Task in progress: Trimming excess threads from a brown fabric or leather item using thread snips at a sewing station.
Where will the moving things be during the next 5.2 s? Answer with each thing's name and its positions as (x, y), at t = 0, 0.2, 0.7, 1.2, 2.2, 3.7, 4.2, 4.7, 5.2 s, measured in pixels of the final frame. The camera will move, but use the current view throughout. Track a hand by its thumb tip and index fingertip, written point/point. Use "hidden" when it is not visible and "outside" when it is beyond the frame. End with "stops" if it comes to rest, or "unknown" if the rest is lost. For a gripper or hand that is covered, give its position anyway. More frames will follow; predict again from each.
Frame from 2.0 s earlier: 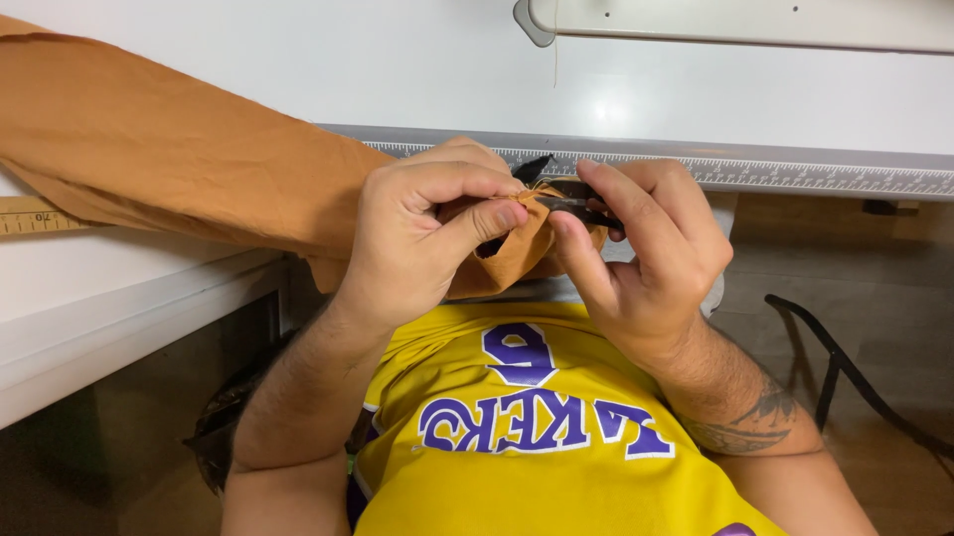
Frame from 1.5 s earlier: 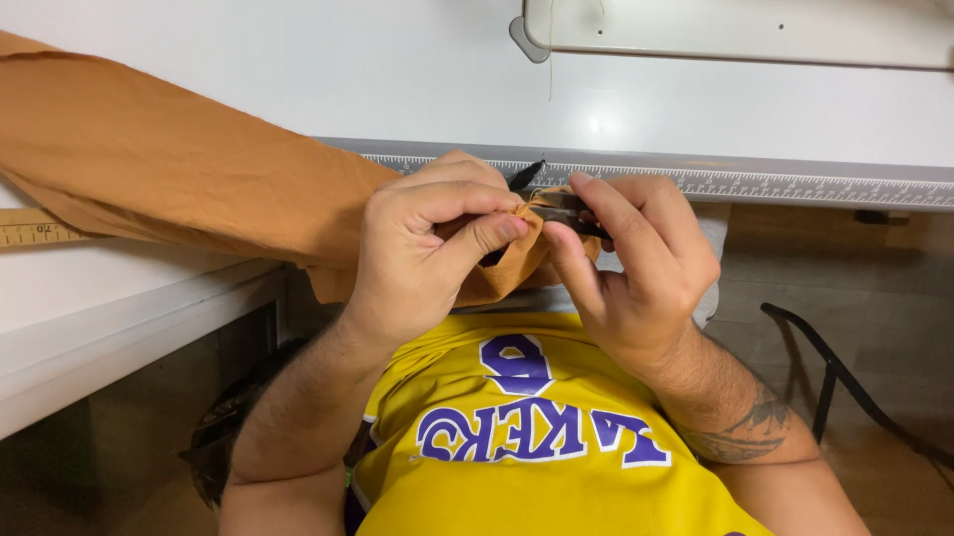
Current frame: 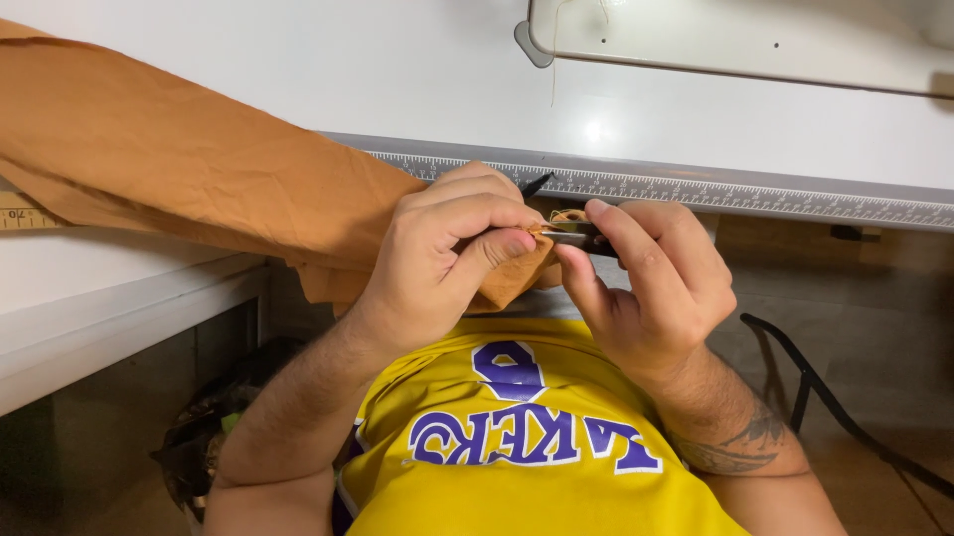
brown fabric garment with black zipper: (283, 191) (288, 192) (284, 191) (288, 193) (318, 200) (324, 205) (328, 204) (331, 203) (336, 202)
black thread snips: (584, 237) (590, 249) (648, 245) (666, 256) (600, 225) (582, 231) (585, 230) (594, 227) (594, 225)
left hand: (533, 230)/(537, 230) (535, 229)/(544, 229) (563, 264)/(511, 211) (534, 217)/(537, 235) (544, 223)/(548, 227) (544, 234)/(547, 232) (542, 230)/(543, 227) (537, 221)/(543, 223) (539, 223)/(540, 225)
right hand: (567, 243)/(597, 207) (548, 271)/(605, 213) (556, 232)/(568, 218) (574, 237)/(587, 220) (582, 234)/(619, 196) (577, 244)/(598, 211) (578, 239)/(599, 211) (578, 235)/(604, 205) (577, 231)/(603, 201)

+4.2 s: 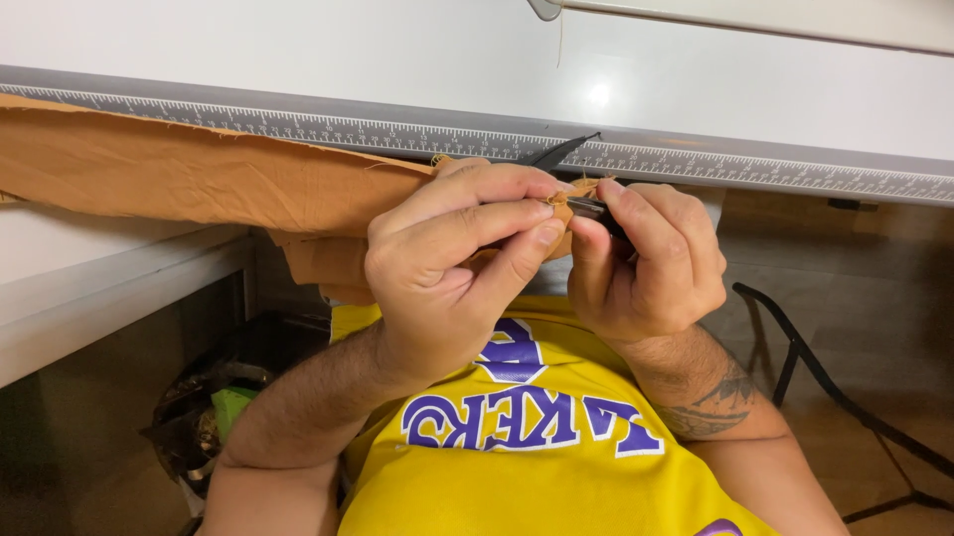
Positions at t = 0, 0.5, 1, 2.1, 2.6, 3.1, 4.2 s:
brown fabric garment with black zipper: (298, 188) (302, 187) (307, 185) (304, 188) (306, 186) (307, 186) (341, 194)
left hand: (551, 217)/(551, 213) (545, 207)/(552, 208) (547, 209)/(548, 210) (542, 206)/(544, 208) (543, 208)/(549, 209) (545, 208)/(546, 210) (532, 203)/(529, 212)

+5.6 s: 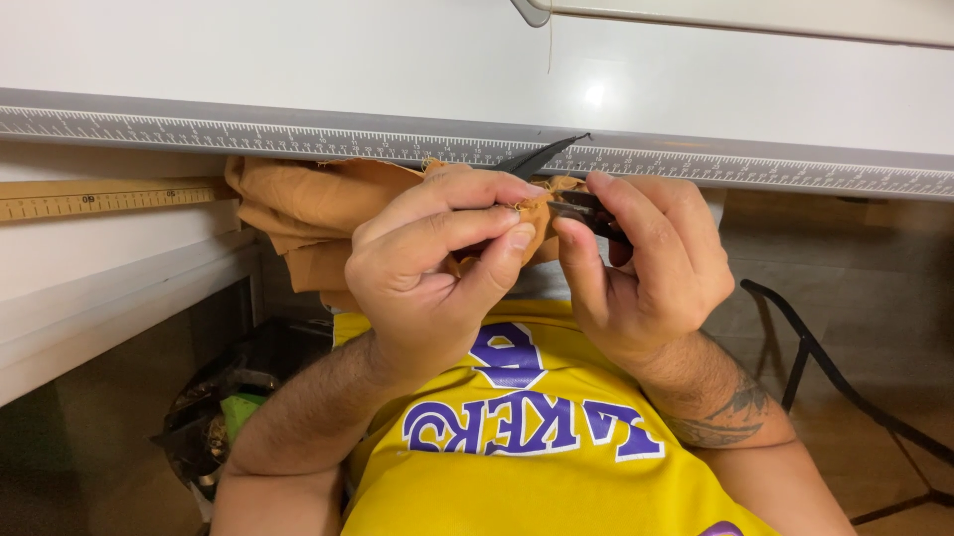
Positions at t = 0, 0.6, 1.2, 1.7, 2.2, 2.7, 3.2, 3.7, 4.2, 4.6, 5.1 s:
brown fabric garment with black zipper: (328, 213) (329, 212) (327, 215) (350, 220) (352, 221) (328, 217) (335, 220) (347, 228) (336, 223) stops
black thread snips: (589, 213) (587, 215) (659, 198) (619, 247) (633, 235) (633, 228) (629, 239) (587, 345) (587, 247) stops
left hand: (524, 218)/(521, 221) (518, 213)/(515, 221) (528, 218)/(524, 221) (524, 213)/(566, 212) (512, 217)/(556, 224) (522, 237)/(554, 198) (517, 206)/(554, 163) (524, 221)/(535, 240) stops
right hand: (570, 220)/(599, 185) (567, 220)/(597, 186) (624, 212)/(654, 171) (574, 210)/(575, 219) (588, 228)/(589, 235) (578, 237)/(594, 209) (576, 221)/(615, 206) (542, 291)/(568, 295) (583, 258)/(608, 206) (576, 258)/(598, 215) (590, 261)/(609, 221)

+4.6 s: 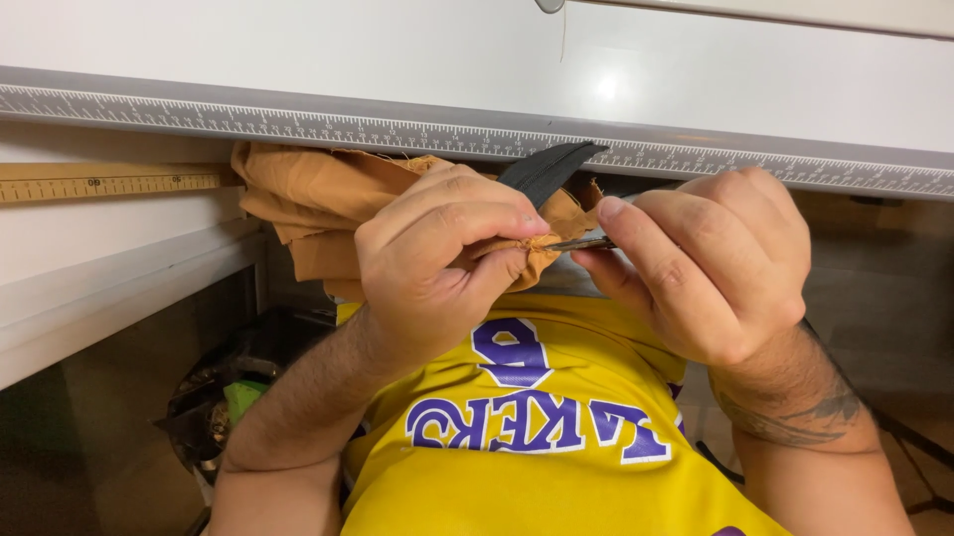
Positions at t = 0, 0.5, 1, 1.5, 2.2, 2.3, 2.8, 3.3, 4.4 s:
brown fabric garment with black zipper: (335, 204) (337, 205) (336, 204) (333, 207) (336, 205) (334, 203) (329, 214) (349, 218) (366, 219)
black thread snips: (589, 243) (592, 245) (588, 242) (587, 239) (580, 242) (642, 226) (641, 269) (658, 230) (583, 299)
left hand: (542, 212)/(535, 227) (532, 209)/(534, 231) (529, 206)/(536, 233) (529, 206)/(536, 228) (532, 204)/(540, 231) (557, 208)/(533, 225) (549, 202)/(540, 217) (555, 252)/(538, 257) (568, 276)/(547, 283)
right hand: (580, 250)/(604, 206) (594, 253)/(615, 212) (584, 250)/(607, 206) (580, 250)/(604, 209) (574, 255)/(599, 218) (625, 247)/(648, 188) (590, 241)/(639, 225) (599, 218)/(638, 201) (599, 281)/(554, 305)

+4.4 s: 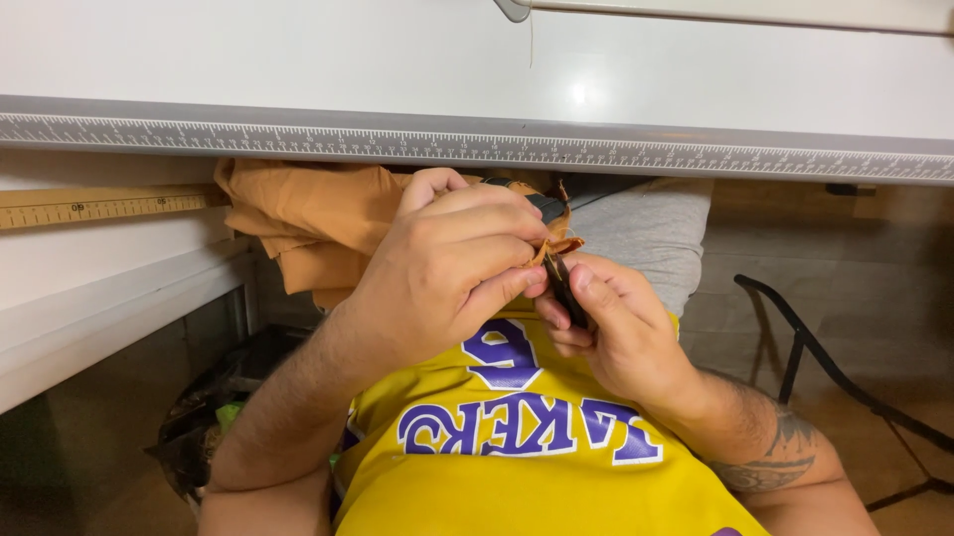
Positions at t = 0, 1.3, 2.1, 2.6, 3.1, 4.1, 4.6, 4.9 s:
black thread snips: (563, 290) (571, 281) (622, 259) (633, 236) (605, 318) (589, 305) (587, 303) (565, 289)
left hand: (545, 265)/(526, 275) (546, 258)/(541, 257) (542, 251)/(531, 263) (545, 293)/(504, 308) (548, 272)/(522, 281) (555, 279)/(533, 288) (558, 281)/(530, 296) (562, 280)/(529, 295)
right hand: (577, 271)/(536, 299) (589, 273)/(541, 285) (587, 237)/(585, 250) (586, 243)/(584, 250) (623, 304)/(569, 326) (599, 282)/(559, 319) (595, 281)/(557, 315) (578, 283)/(565, 314)

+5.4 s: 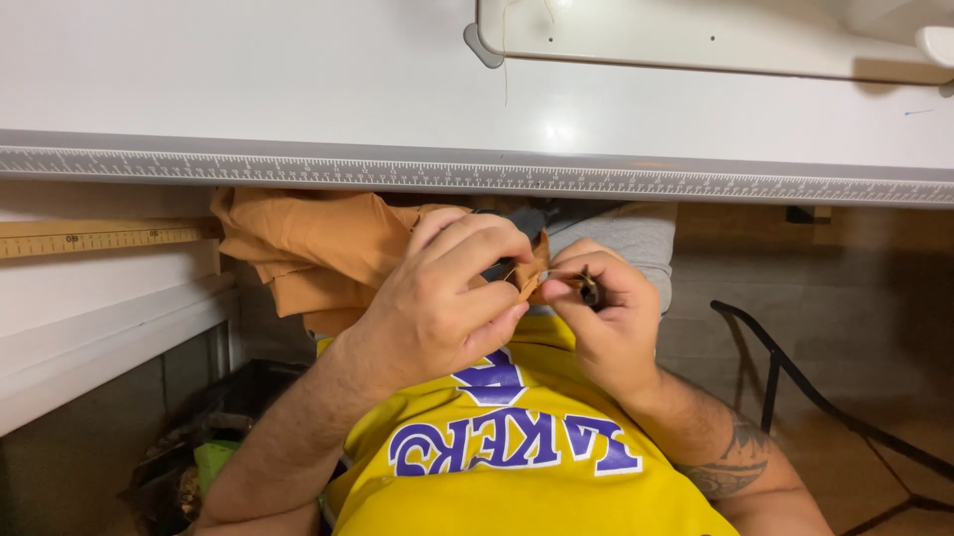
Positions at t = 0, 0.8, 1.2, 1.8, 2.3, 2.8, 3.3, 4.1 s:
brown fabric garment with black zipper: (355, 250) hidden outside (354, 374) (358, 361) (376, 384) (373, 384) (383, 367)
black thread snips: (590, 289) (704, 294) (898, 303) (704, 338) (673, 316) (632, 391) (617, 383) (672, 361)

